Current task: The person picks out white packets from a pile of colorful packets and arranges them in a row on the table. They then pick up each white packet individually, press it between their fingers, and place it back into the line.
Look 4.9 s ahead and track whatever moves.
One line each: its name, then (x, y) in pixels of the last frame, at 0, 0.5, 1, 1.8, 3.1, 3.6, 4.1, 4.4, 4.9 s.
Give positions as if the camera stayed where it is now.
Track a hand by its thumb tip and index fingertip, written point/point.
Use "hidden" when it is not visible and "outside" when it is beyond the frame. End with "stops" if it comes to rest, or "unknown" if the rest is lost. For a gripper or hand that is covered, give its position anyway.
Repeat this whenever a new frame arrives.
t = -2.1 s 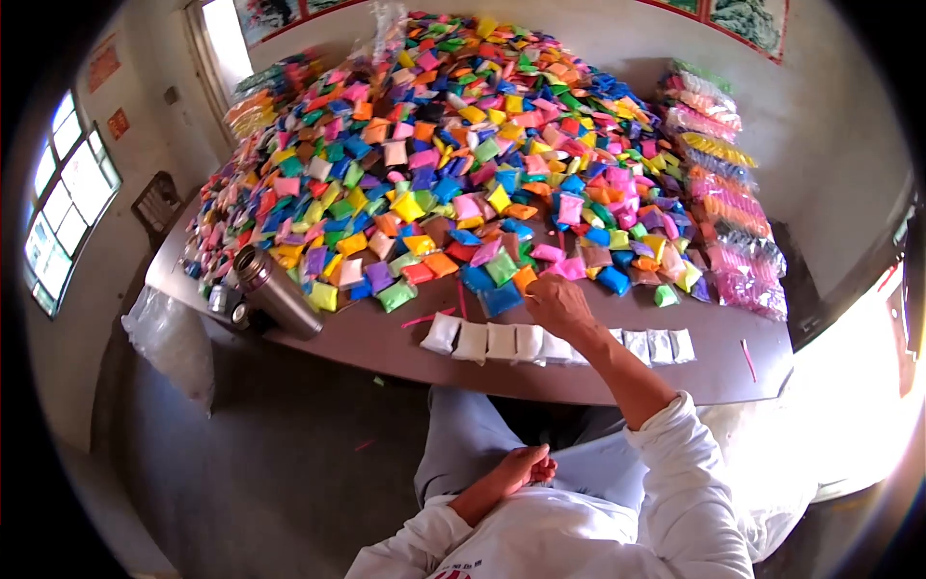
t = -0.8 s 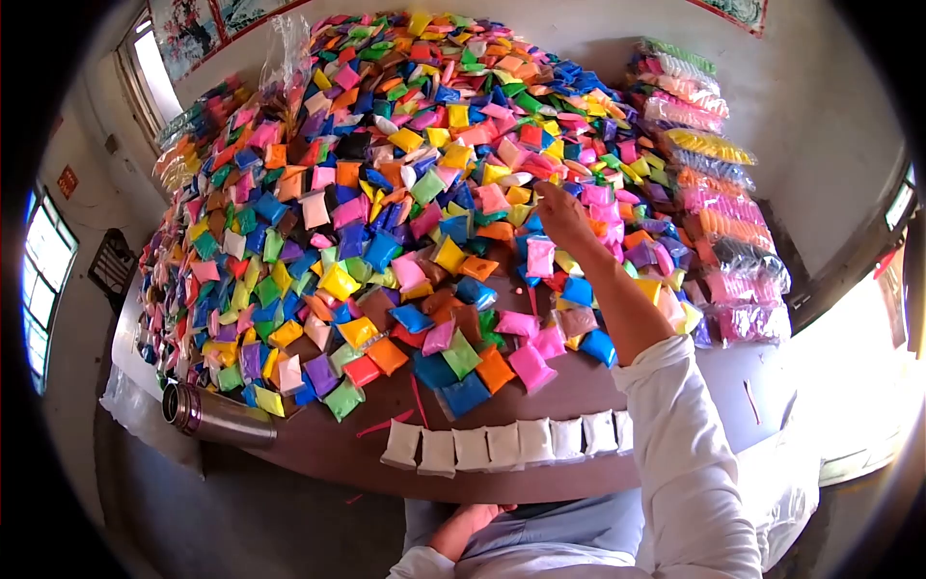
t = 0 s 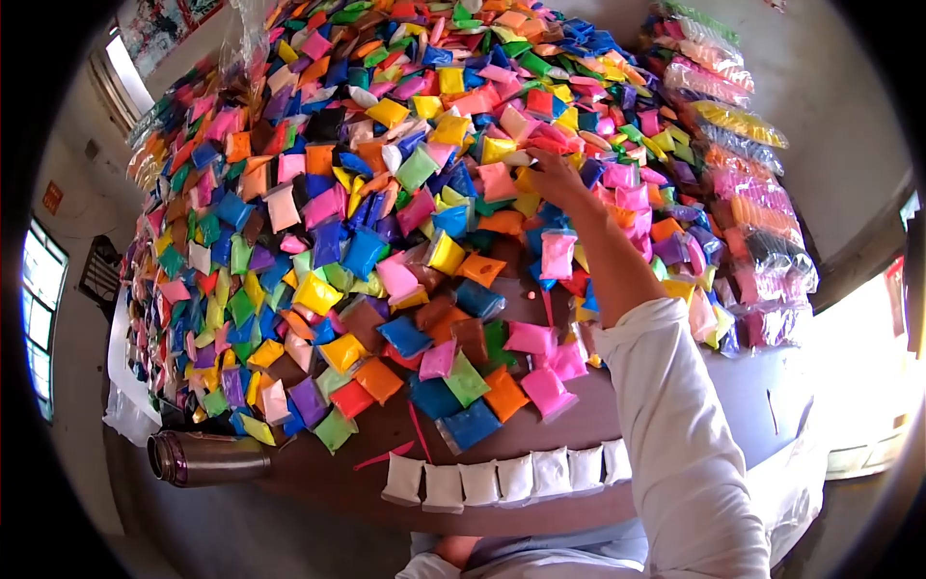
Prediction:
white packet: (518, 158) (588, 208) (647, 445) (583, 536) (588, 537) (593, 539) (684, 510) (738, 416) (726, 419)
left hand: (497, 478)/(509, 483) (502, 480)/(515, 484) (548, 519)/(548, 520) (565, 537)/(572, 535) (583, 549)/(582, 546) (590, 549)/(586, 546) (588, 554)/(580, 559) stops
right hand: (529, 171)/(523, 150) (596, 206)/(596, 180) (649, 451)/(641, 431) (592, 547)/(587, 533) (593, 544)/(585, 538) (606, 540)/(593, 540) (684, 520)/(685, 502) (741, 421)/(747, 413) (737, 415)/(744, 403)

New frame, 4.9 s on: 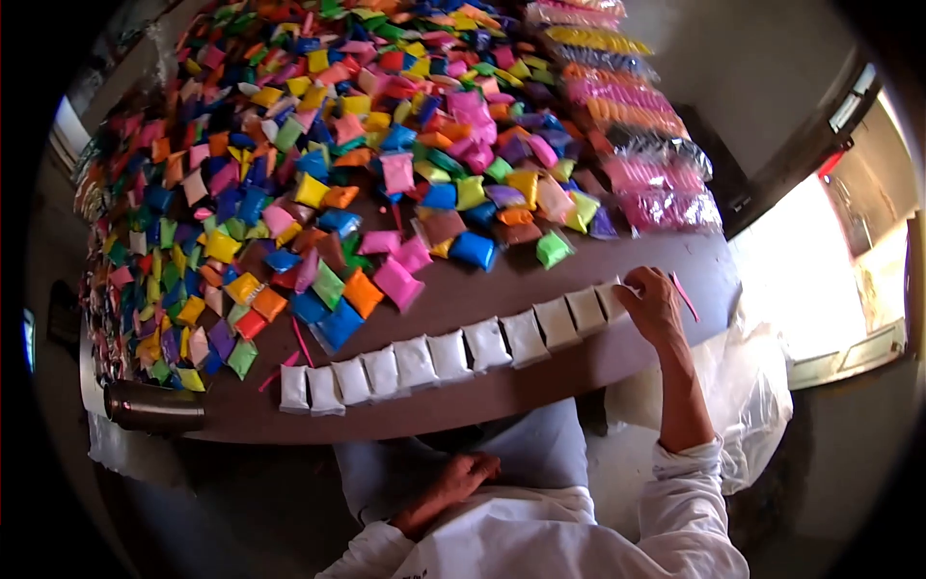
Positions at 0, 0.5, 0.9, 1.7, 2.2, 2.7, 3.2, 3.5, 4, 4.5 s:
white packet: hidden hidden hidden hidden hidden hidden (356, 121) (389, 119) (466, 333) (485, 457)
light pink packet: (398, 172) (398, 172) (371, 193) (366, 203) stops
left hand: (496, 462)/(496, 471) (449, 451)/(448, 451) (417, 432)/(414, 431) (421, 406)/(418, 417) (426, 409)/(420, 420) (432, 412)/(421, 418) (430, 414)/(419, 423) (432, 416)/(422, 423) (432, 431)/(424, 436) (486, 483)/(481, 484)
right hand: (620, 291)/(629, 279) (496, 165)/(501, 136) (409, 200)/(421, 172) (467, 134)/(471, 138) (386, 143)/(381, 133) (366, 104)/(368, 103) (351, 131)/(365, 121) (393, 120)/(393, 112) (465, 334)/(458, 320) (477, 471)/(476, 453)

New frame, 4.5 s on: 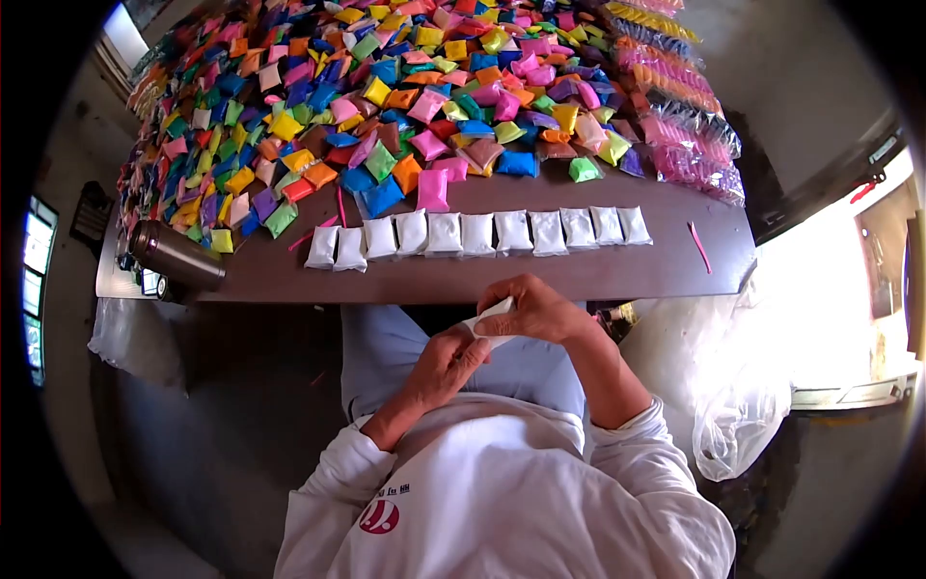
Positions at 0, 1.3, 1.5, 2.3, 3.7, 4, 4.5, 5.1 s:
white packet: (492, 323) (502, 366) (503, 366) (503, 363) (506, 369) (507, 372) (504, 370) (498, 367)
left hand: (488, 347)/(481, 358) (498, 391)/(502, 395) (498, 391)/(503, 397) (489, 388)/(500, 404) (501, 392)/(498, 391) (499, 395)/(497, 395) stops
right hand: (481, 333)/(484, 319) (497, 364)/(494, 381) (501, 363)/(495, 375) (503, 357)/(491, 352) (501, 374)/(500, 363) (504, 363)/(497, 355) (504, 373)/(491, 372) (498, 379)/(492, 385)

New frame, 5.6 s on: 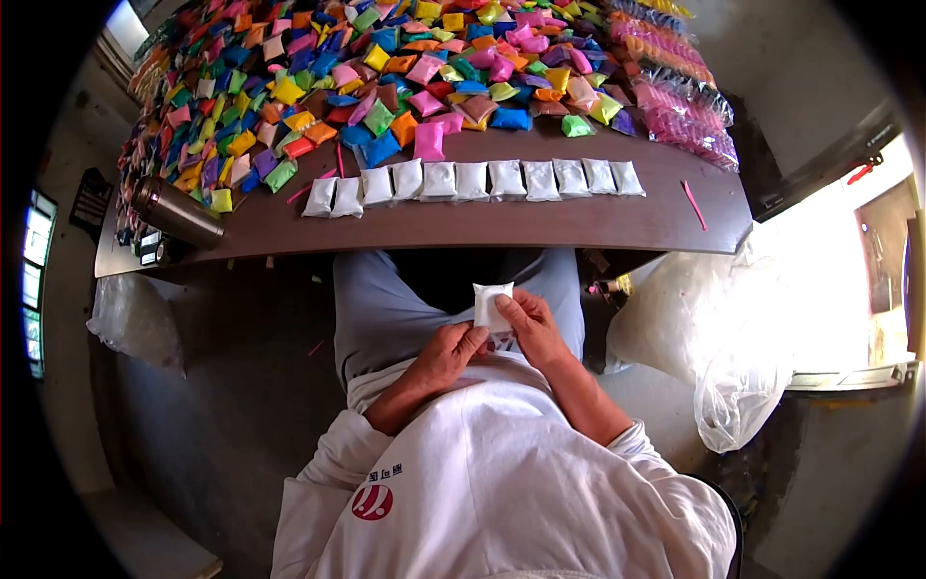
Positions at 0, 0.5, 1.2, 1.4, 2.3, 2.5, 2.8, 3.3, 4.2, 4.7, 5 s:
left hand: (484, 328)/(487, 341) (489, 332)/(492, 344) (489, 335)/(491, 348) (490, 336)/(490, 350) (490, 336)/(489, 351) (489, 333)/(487, 350) (487, 331)/(486, 350) (496, 345)/(490, 344) (485, 330)/(485, 346) (487, 331)/(486, 348) (492, 335)/(491, 348)
right hand: (504, 297)/(489, 308) (492, 303)/(486, 303) (489, 302)/(483, 297) (489, 303)/(485, 297) (495, 305)/(487, 312) (501, 296)/(490, 304) (499, 300)/(517, 288) (506, 297)/(501, 297) (504, 309)/(492, 316) (501, 309)/(492, 313) (500, 300)/(489, 307)

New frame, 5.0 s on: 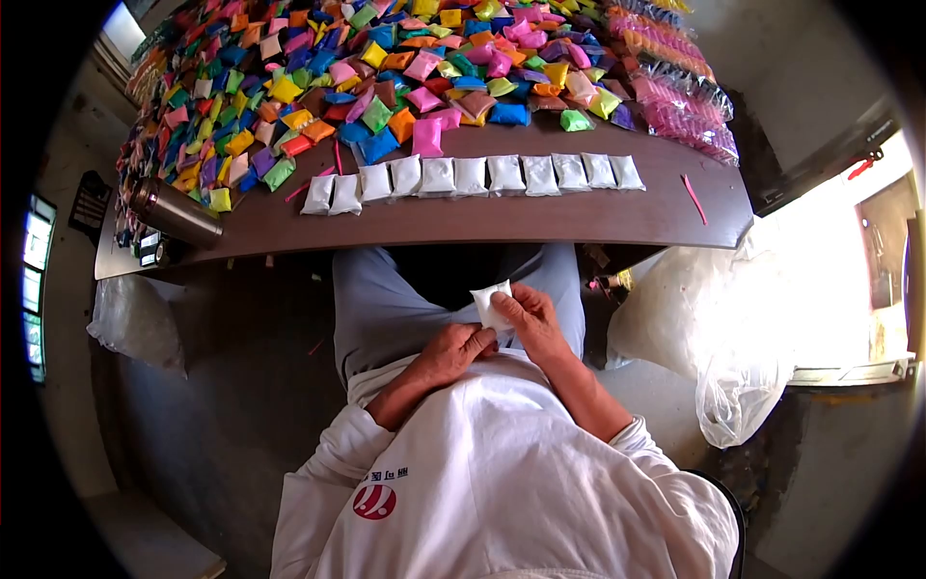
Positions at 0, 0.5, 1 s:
right hand: (500, 296)/(489, 303) (511, 291)/(499, 303) (508, 297)/(514, 287)

